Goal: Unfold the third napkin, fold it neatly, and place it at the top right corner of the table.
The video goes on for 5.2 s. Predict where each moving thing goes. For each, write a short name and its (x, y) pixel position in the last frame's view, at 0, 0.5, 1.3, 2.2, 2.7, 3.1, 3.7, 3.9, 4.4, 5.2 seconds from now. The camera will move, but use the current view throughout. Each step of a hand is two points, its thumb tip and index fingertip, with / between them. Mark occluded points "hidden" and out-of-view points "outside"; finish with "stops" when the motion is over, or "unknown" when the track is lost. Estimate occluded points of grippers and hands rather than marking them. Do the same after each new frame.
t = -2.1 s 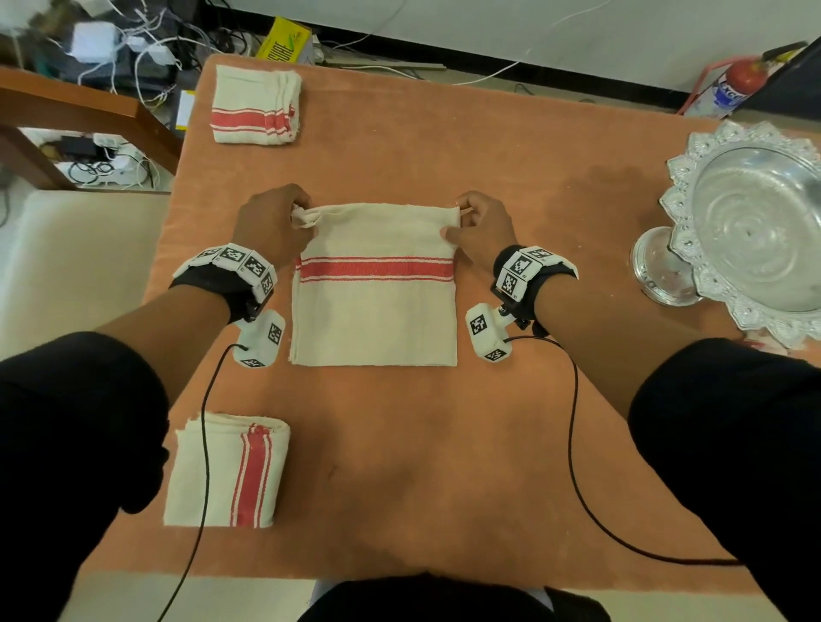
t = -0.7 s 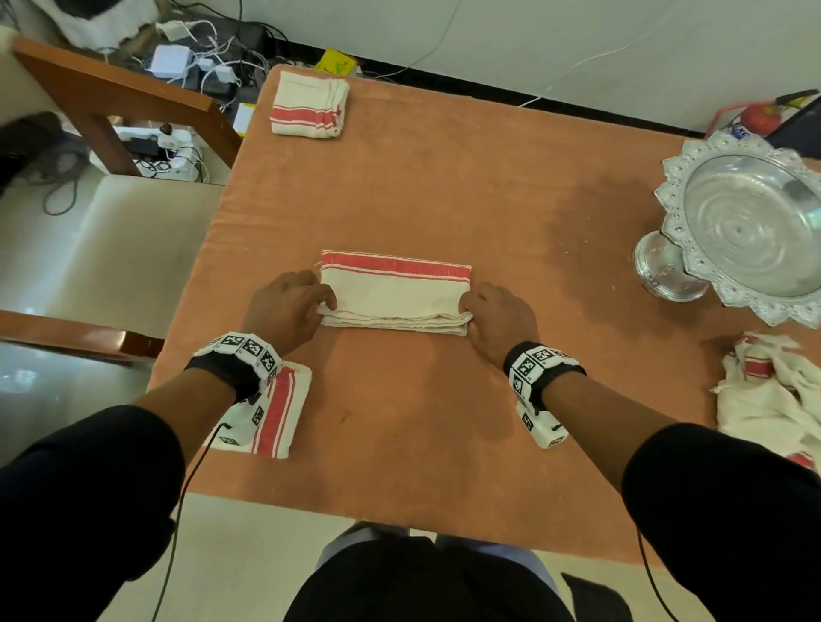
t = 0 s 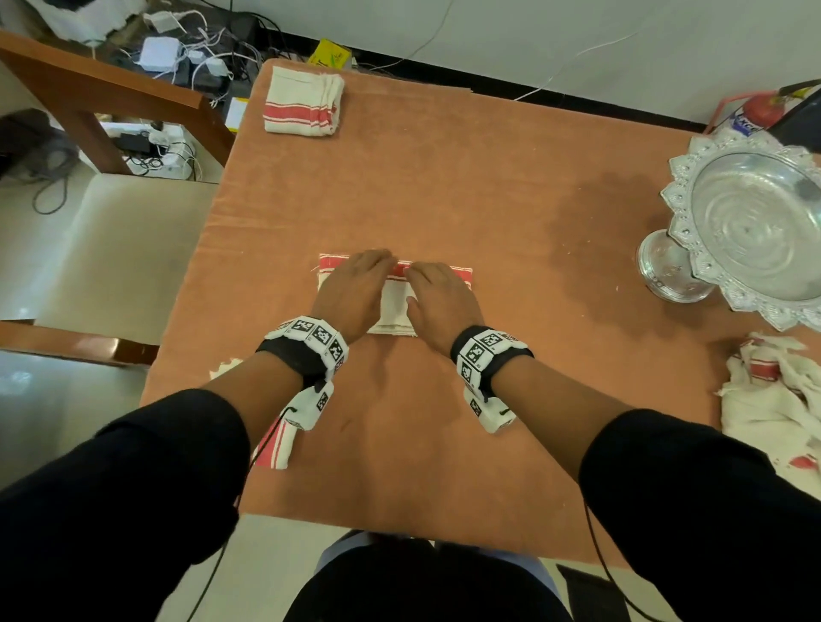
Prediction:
cream napkin with red stripes: (395, 294) (395, 296) (400, 296) (410, 300) (393, 300) (409, 261) (422, 295) (424, 304) (430, 316) (418, 310)
left hand: (368, 292)/(389, 265) (361, 309)/(373, 267) (363, 305)/(348, 258) (409, 282)/(413, 269) (327, 283)/(320, 272) (327, 257)/(331, 241) (365, 302)/(344, 296) (368, 310)/(361, 295) (378, 336)/(367, 306) (414, 276)/(431, 291)
right hand: (418, 302)/(410, 278) (425, 306)/(431, 270) (448, 313)/(455, 273) (465, 304)/(463, 280) (462, 291)/(467, 293) (494, 258)/(483, 265) (487, 306)/(491, 292) (494, 317)/(486, 290) (495, 331)/(483, 293) (449, 310)/(440, 269)

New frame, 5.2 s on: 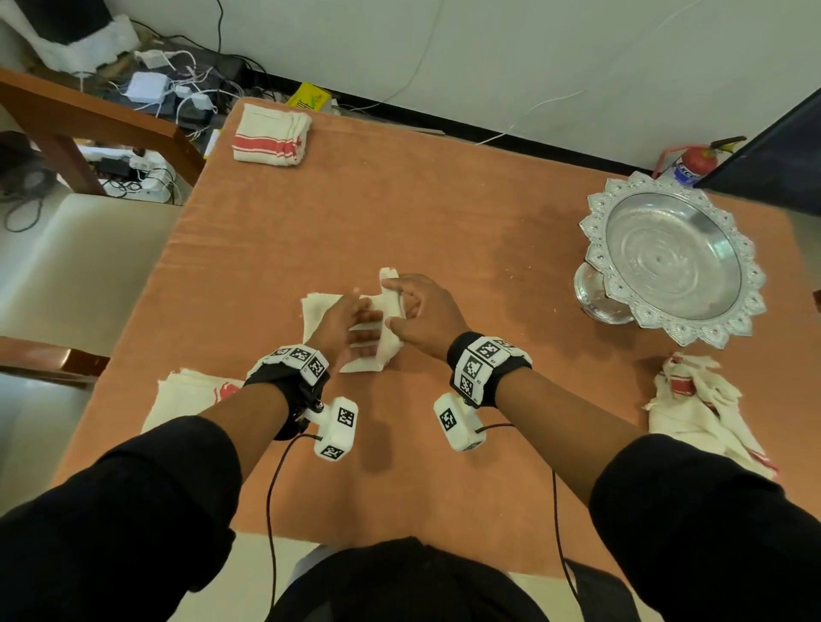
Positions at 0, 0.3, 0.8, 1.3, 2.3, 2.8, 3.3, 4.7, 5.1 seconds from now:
cream napkin with red stripes: (364, 323) (345, 332) (345, 327) (334, 331) stops
left hand: (362, 292)/(380, 308) (339, 272)/(370, 306) (327, 332)/(339, 304) (312, 341)/(320, 302) (306, 365)/(304, 313) (301, 364)/(301, 307) (294, 365)/(312, 307) (306, 363)/(319, 295) (312, 327)/(291, 305)
right hand: (391, 324)/(385, 286) (334, 341)/(327, 288) (365, 373)/(352, 304) (356, 371)/(341, 308) (360, 363)/(330, 314) (342, 369)/(329, 319) (347, 353)/(332, 313) (348, 362)/(334, 313) (362, 329)/(375, 299)

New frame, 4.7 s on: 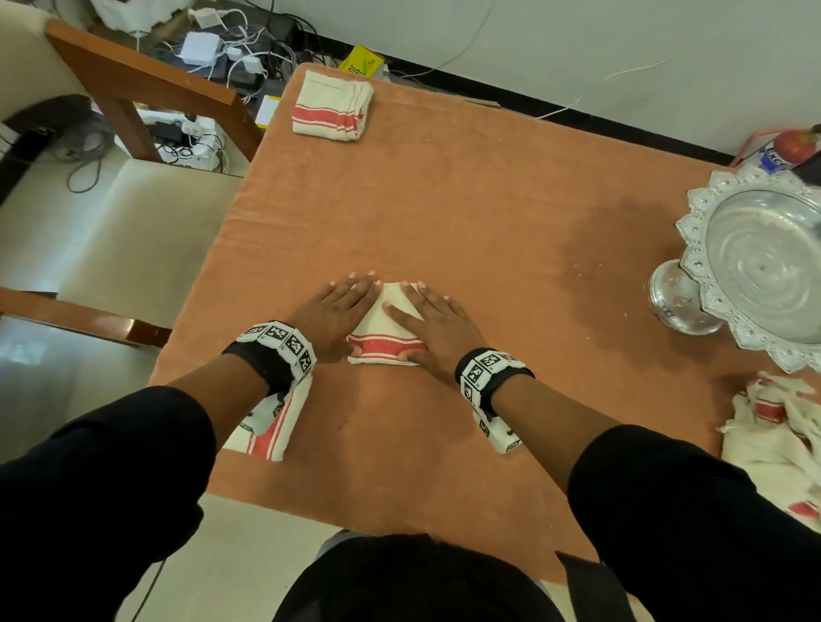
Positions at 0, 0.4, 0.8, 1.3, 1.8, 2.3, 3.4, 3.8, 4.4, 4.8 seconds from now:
cream napkin with red stripes: (386, 324) (390, 322) (388, 322) (409, 326) (480, 314) (692, 323) outside outside outside outside
left hand: (358, 352)/(375, 283) (367, 316)/(345, 291) (370, 321)/(351, 320) (390, 330)/(383, 327) (461, 308)/(465, 308) (684, 309)/(657, 315) outside outside outside outside
right hand: (401, 354)/(390, 303) (417, 321)/(431, 290) (415, 328)/(424, 320) (424, 328)/(439, 310) (512, 326)/(517, 304) (735, 342)/(750, 294) outside outside outside outside

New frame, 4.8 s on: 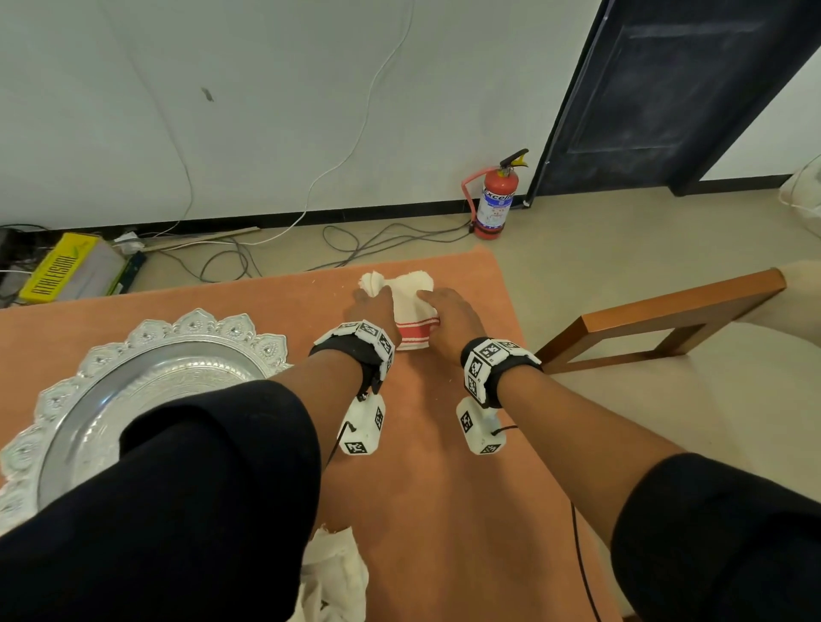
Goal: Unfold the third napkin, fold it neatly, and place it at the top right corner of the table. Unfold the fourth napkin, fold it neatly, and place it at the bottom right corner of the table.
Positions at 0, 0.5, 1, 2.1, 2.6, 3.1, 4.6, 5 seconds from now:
cream napkin with red stripes: (333, 577) (333, 577) (333, 577) outside outside outside outside outside
left hand: (384, 333)/(385, 304) (393, 311)/(366, 300) (407, 339)/(402, 303) outside/(308, 600) outside outside unknown
right hand: (439, 331)/(424, 295) (434, 334)/(424, 305) (441, 351)/(435, 315) outside outside outside outside unknown

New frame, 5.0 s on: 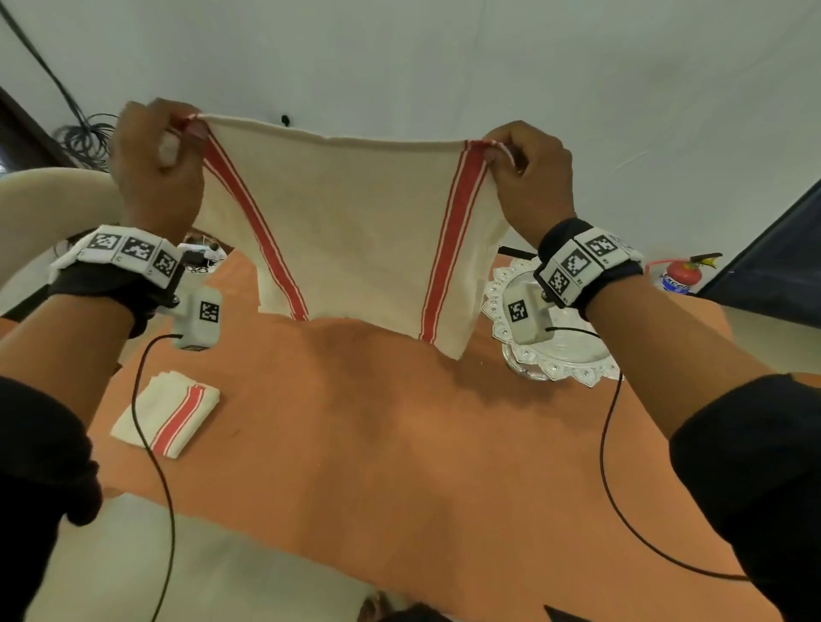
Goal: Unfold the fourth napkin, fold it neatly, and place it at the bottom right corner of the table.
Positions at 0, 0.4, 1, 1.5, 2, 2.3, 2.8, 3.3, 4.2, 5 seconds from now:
cream napkin with red stripes: (349, 231) (359, 325) (370, 396) (367, 417) (361, 422) (364, 428) (363, 431) (360, 426) (356, 402) (354, 385)
left hand: (193, 127)/(204, 125) (222, 322)/(227, 316) (255, 468)/(270, 459) (280, 464)/(295, 469) (304, 331)/(308, 309) (316, 330)/(321, 312) (312, 354)/(318, 347) (319, 331)/(331, 315) (295, 300)/(288, 294) (279, 285)/(276, 281)
right hand: (490, 153)/(480, 153) (446, 299)/(443, 301) (450, 467)/(450, 470) (439, 487)/(441, 491) (406, 341)/(410, 326) (409, 342)/(416, 316) (391, 347)/(380, 317) (371, 338)/(371, 327) (429, 303)/(432, 299) (447, 287)/(444, 290)

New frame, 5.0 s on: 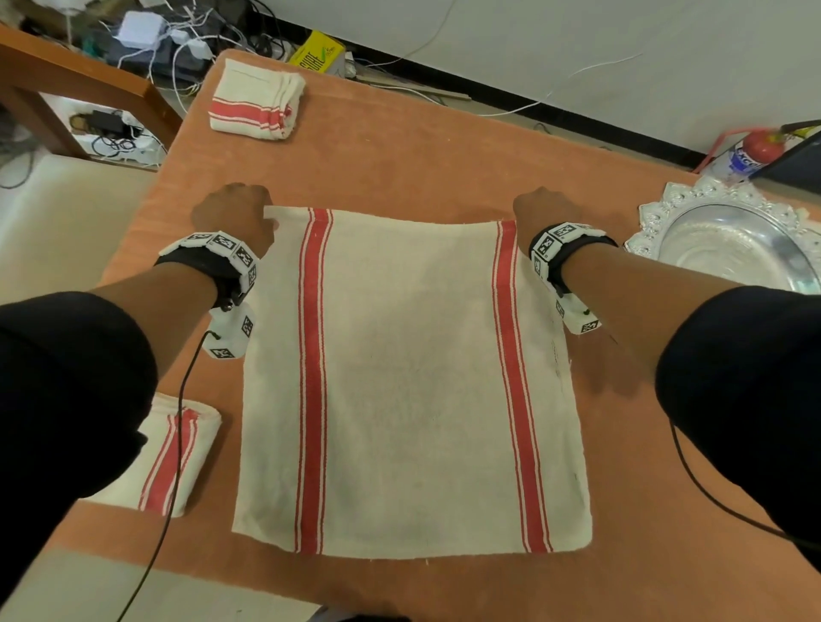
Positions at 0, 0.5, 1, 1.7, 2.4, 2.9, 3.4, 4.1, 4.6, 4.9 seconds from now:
cream napkin with red stripes: (410, 381) (410, 379) (410, 393) (406, 414) (408, 381) stops
left hand: (268, 221)/(260, 211) (254, 219)/(258, 218) (262, 247)/(263, 248) (232, 241)/(219, 233) (291, 239)/(272, 204) (362, 285)/(348, 234) (343, 281)/(316, 229) (311, 406)/(305, 355) (361, 460)/(375, 409) (353, 500)/(361, 450)
right hand: (540, 223)/(533, 227) (530, 231)/(528, 239) (523, 243)/(529, 250) (539, 247)/(548, 243) (496, 250)/(504, 221) (436, 273)/(438, 242) (475, 269)/(491, 237) (488, 394)/(491, 353) (425, 443)/(424, 399) (429, 485)/(425, 437)

